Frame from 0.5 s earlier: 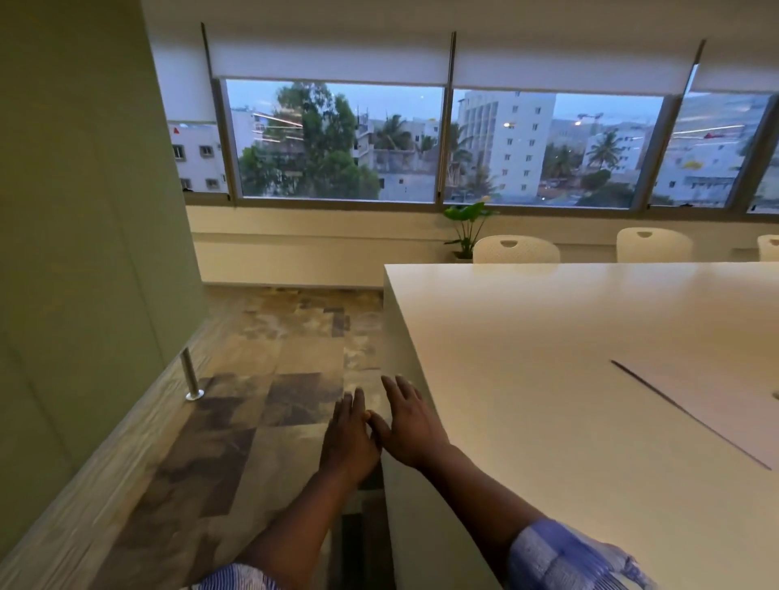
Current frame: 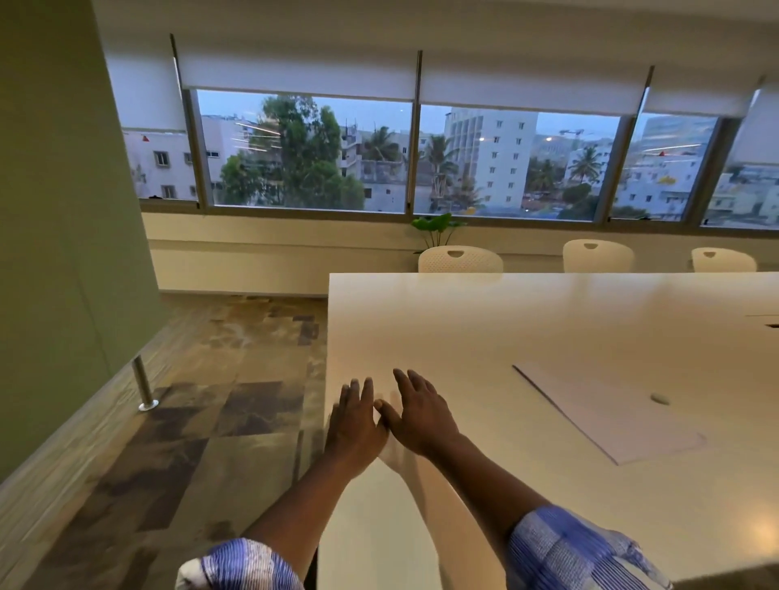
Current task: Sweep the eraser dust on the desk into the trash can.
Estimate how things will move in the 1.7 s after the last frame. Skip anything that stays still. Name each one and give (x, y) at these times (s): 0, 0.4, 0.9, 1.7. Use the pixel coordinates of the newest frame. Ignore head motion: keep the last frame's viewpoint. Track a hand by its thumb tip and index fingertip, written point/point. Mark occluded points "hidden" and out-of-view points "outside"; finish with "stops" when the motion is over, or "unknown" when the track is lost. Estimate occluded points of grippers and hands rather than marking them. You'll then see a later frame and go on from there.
left hand: (384, 406)/(366, 374) (460, 379)/(437, 356) (514, 377)/(488, 358) (551, 388)/(521, 368)
right hand: (379, 399)/(398, 366) (469, 372)/(482, 346) (542, 365)/(551, 343) (578, 386)/(582, 367)

